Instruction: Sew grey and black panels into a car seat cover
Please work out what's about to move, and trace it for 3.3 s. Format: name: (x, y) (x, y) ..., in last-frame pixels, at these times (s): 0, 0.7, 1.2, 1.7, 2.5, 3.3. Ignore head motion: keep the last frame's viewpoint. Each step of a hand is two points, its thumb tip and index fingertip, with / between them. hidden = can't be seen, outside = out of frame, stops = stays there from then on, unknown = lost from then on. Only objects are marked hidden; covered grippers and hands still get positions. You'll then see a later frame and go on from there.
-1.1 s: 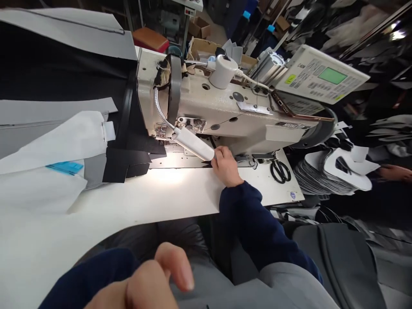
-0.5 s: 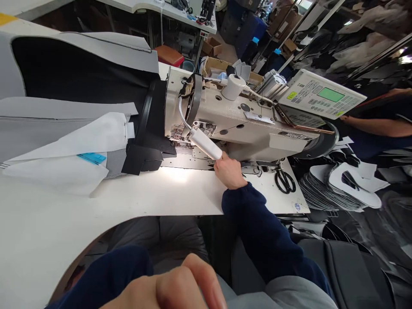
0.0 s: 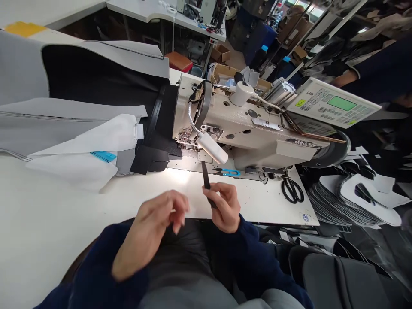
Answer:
short black strap: (207, 183) (183, 197) (173, 189) (169, 152) (176, 153) (177, 152)
large grey and black seat cover: (84, 105) (84, 105) (84, 105) (84, 105) (83, 99) (93, 100)
left hand: (172, 206)/(190, 213) (185, 181)/(188, 189) (176, 180)/(175, 189) (168, 146)/(169, 149) (175, 147)/(174, 149) (175, 150)/(175, 144)
right hand: (213, 198)/(202, 191) (182, 190)/(187, 204) (183, 187)/(183, 198) (177, 156)/(174, 158) (175, 164)/(173, 162) (176, 166)/(173, 162)

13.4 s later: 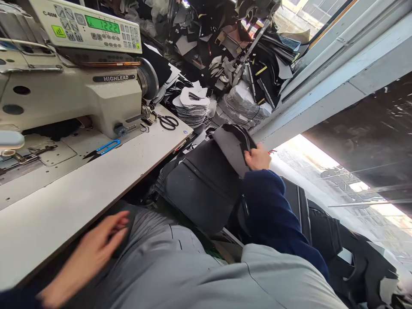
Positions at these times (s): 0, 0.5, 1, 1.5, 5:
bundle of dark fabric panels: (235, 150) (217, 169) (212, 173) (247, 140) hidden
right hand: (244, 152)/(246, 156) (210, 191)/(211, 197) (218, 182)/(220, 180) (257, 156)/(260, 150) unknown

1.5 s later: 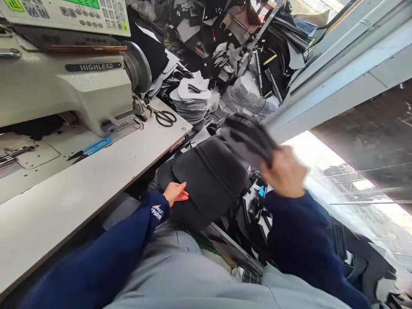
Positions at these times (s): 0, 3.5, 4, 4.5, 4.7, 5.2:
grey panel with black trim: hidden (201, 177) (30, 283) hidden hidden hidden
left hand: (188, 183)/(185, 190) outside unknown

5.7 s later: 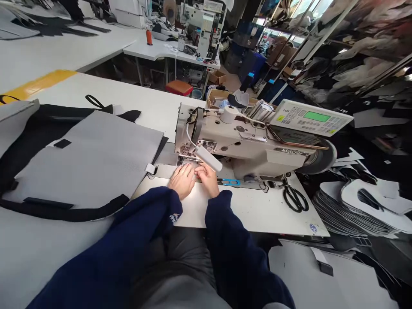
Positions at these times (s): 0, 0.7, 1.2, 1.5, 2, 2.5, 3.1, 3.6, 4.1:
left hand: (194, 180)/(195, 170) (200, 180)/(203, 170) (200, 177)/(202, 176) (184, 175)/(186, 173) (188, 174)/(190, 168) (184, 175)/(188, 173) (186, 179)/(191, 175) (191, 183)/(197, 186) (191, 180)/(197, 174)
right hand: (198, 171)/(196, 169) (204, 172)/(202, 165) (224, 183)/(219, 179) (199, 170)/(196, 165) (195, 165)/(197, 162) (194, 170)/(193, 162) (194, 169)/(195, 161) unknown

